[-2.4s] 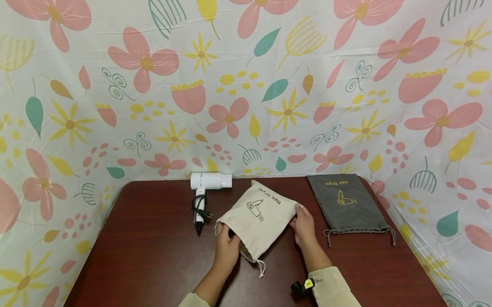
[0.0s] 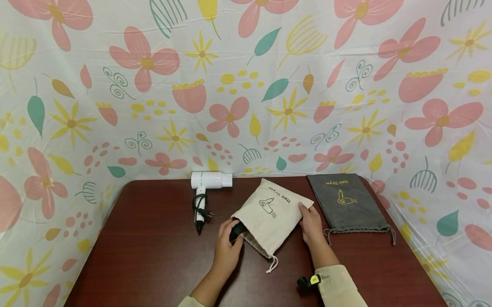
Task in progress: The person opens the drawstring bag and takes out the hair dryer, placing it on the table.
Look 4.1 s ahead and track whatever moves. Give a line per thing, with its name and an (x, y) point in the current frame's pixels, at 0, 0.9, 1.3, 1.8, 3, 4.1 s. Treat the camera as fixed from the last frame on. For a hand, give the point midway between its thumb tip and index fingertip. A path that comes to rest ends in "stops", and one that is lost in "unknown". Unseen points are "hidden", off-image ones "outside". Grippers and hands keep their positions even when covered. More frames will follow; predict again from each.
beige drawstring bag: (271, 216) (271, 216) (271, 216) (270, 215) (275, 213) (279, 208)
right hand: (309, 202) (308, 200) (306, 198) (309, 198) (317, 194) (322, 190)

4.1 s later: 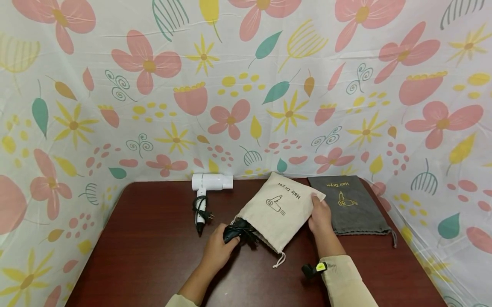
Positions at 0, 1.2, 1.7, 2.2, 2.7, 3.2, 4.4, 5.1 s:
dark green hair dryer: (241, 230) (243, 230) (245, 231) (247, 231) (249, 232) (249, 232) (251, 235) (251, 239)
left hand: (244, 235) (241, 236) (241, 238) (240, 239) (240, 239) (239, 239) (236, 241) (235, 245)
right hand: (322, 192) (326, 189) (326, 189) stops

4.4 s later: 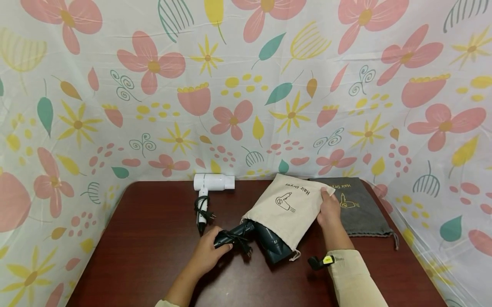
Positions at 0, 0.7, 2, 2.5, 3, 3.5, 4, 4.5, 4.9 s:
beige drawstring bag: (288, 208) (287, 209) (286, 210) (285, 212) (286, 213) (284, 216) (282, 217) stops
dark green hair dryer: (253, 235) (253, 239) (251, 240) (249, 234) (240, 223) (228, 211) (213, 199) (192, 192) (187, 191)
left hand: (238, 242) (237, 245) (231, 249) (230, 246) (224, 239) (215, 231) (204, 224) (188, 218) (183, 217)
right hand: (332, 186) (329, 186) (325, 196) (319, 205) (318, 209) (316, 210) (312, 215) (311, 218) (309, 219)

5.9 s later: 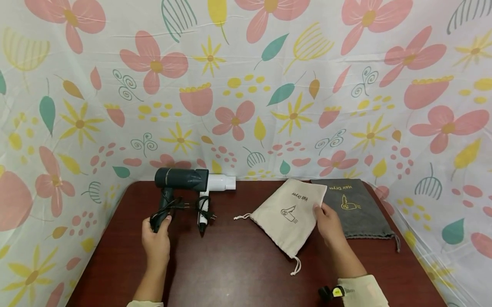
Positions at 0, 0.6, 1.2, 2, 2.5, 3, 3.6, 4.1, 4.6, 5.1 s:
beige drawstring bag: (291, 214) (299, 212) (309, 212) (319, 210) (327, 208) (331, 208) (337, 205) (337, 207) (338, 209) (338, 212)
dark green hair dryer: (176, 189) (167, 190) (164, 189) (164, 192) (164, 194) (167, 194) stops
left hand: (173, 217) (165, 216) (163, 214) (160, 215) (161, 216) stops
right hand: (322, 202) (331, 196) (340, 193) (351, 188) (357, 186) (360, 186) (368, 185) (367, 187) unknown

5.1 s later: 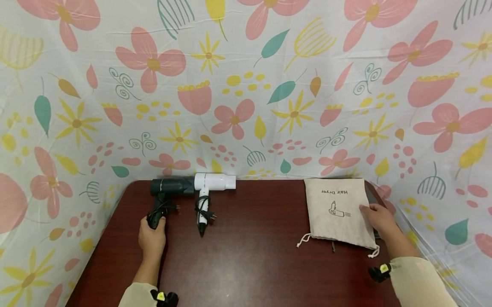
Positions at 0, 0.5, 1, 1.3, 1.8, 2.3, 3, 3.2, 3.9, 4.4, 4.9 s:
beige drawstring bag: (339, 211) (339, 212) (339, 211) (341, 207) (346, 202) (352, 202) (353, 205) stops
right hand: (374, 206) (377, 211) (374, 212) (377, 206) (383, 197) (393, 196) (392, 202) (389, 201) (356, 204) (345, 217) (343, 220)

